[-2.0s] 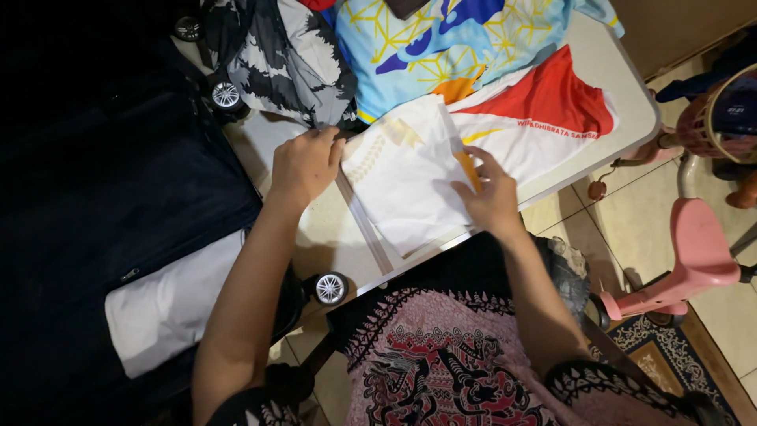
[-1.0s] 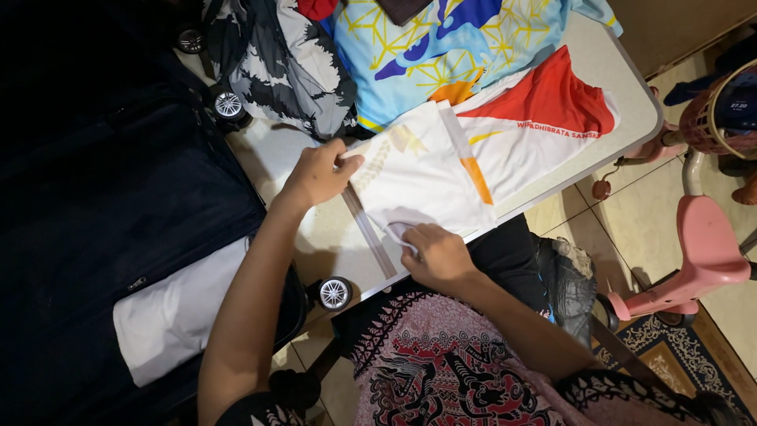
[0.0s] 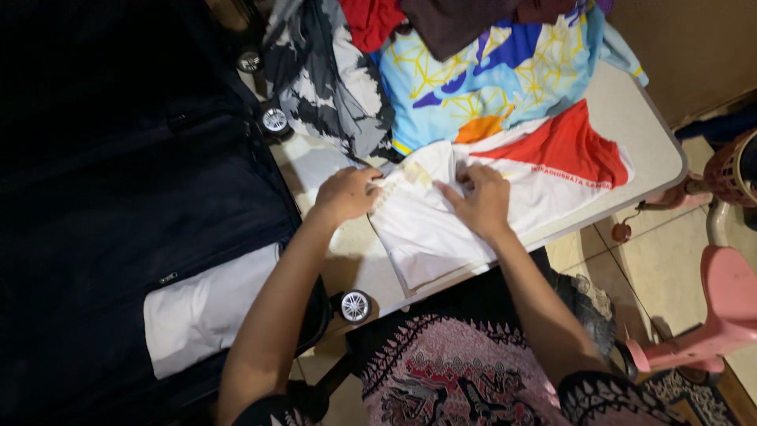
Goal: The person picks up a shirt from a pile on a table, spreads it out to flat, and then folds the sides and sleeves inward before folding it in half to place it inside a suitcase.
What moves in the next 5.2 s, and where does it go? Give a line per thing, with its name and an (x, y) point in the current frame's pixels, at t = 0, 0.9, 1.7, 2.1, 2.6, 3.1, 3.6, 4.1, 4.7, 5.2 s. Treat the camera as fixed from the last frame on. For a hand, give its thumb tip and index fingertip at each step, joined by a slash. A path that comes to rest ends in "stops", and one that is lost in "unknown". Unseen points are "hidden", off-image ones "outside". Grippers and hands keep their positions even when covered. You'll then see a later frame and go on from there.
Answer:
white and red shirt: (485, 195) (482, 195) (486, 202) (488, 193) (486, 194) (484, 203) (478, 206) (479, 197) (464, 206) (453, 212)
left hand: (379, 191)/(379, 177) (381, 183)/(369, 180) (382, 189)/(369, 186) (377, 191)/(368, 180) (373, 188)/(364, 182) (369, 188)/(363, 180) (373, 193)/(384, 179) (369, 192)/(381, 186) (364, 191)/(356, 187) (355, 200)/(355, 182)
right hand: (441, 186)/(462, 183) (447, 180)/(460, 168) (469, 165)/(474, 168) (479, 225)/(495, 224) (447, 285)/(444, 271) (443, 291)/(441, 285) (456, 227)/(465, 212) (396, 282)/(396, 257) (395, 290)/(384, 288) (517, 208)/(516, 199)

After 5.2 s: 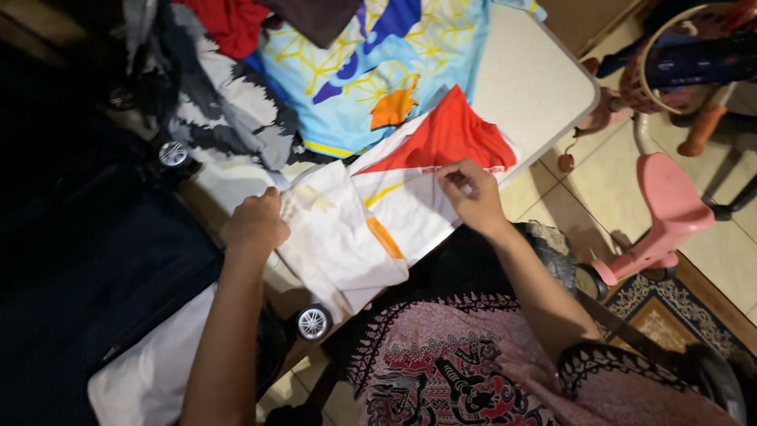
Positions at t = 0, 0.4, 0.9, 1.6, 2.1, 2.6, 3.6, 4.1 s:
left hand: (277, 221)/(273, 201) (279, 204)/(277, 184) (315, 241)/(318, 188) (313, 247)/(316, 192) (311, 244)/(314, 189) (312, 241)/(314, 187) (267, 221)/(255, 197) (268, 228)/(259, 188)
right hand: (442, 184)/(437, 176) (422, 161)/(418, 142) (424, 153)/(414, 124) (418, 115)/(417, 113) (482, 142)/(492, 133) (498, 134)/(506, 121) (339, 327)/(323, 305) (330, 335)/(292, 311)

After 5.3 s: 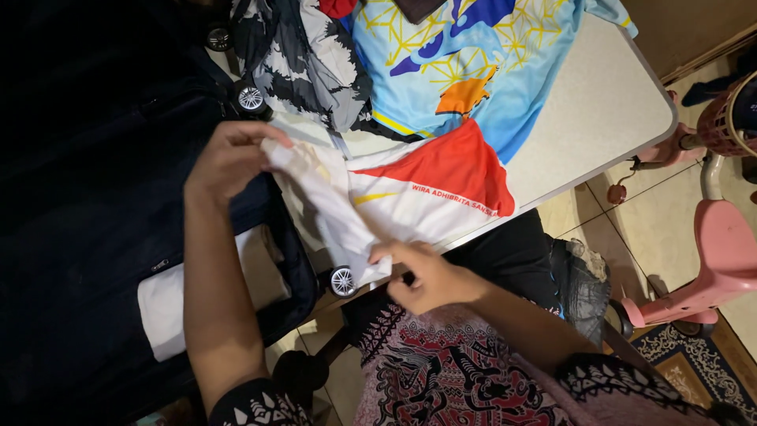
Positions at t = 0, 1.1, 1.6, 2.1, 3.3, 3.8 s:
white and red shirt: (390, 201) (440, 194) (438, 207) (442, 201) (186, 281) (230, 301)
left hand: (270, 156)/(286, 141) (427, 162)/(415, 134) (415, 192)/(394, 169) (424, 176)/(418, 160) (116, 362)/(75, 355) (198, 315)/(131, 313)
right hand: (393, 280)/(374, 262) (524, 206)/(524, 198) (487, 192)/(505, 184) (472, 219)/(487, 226) (237, 210)/(235, 197) (269, 263)/(264, 240)

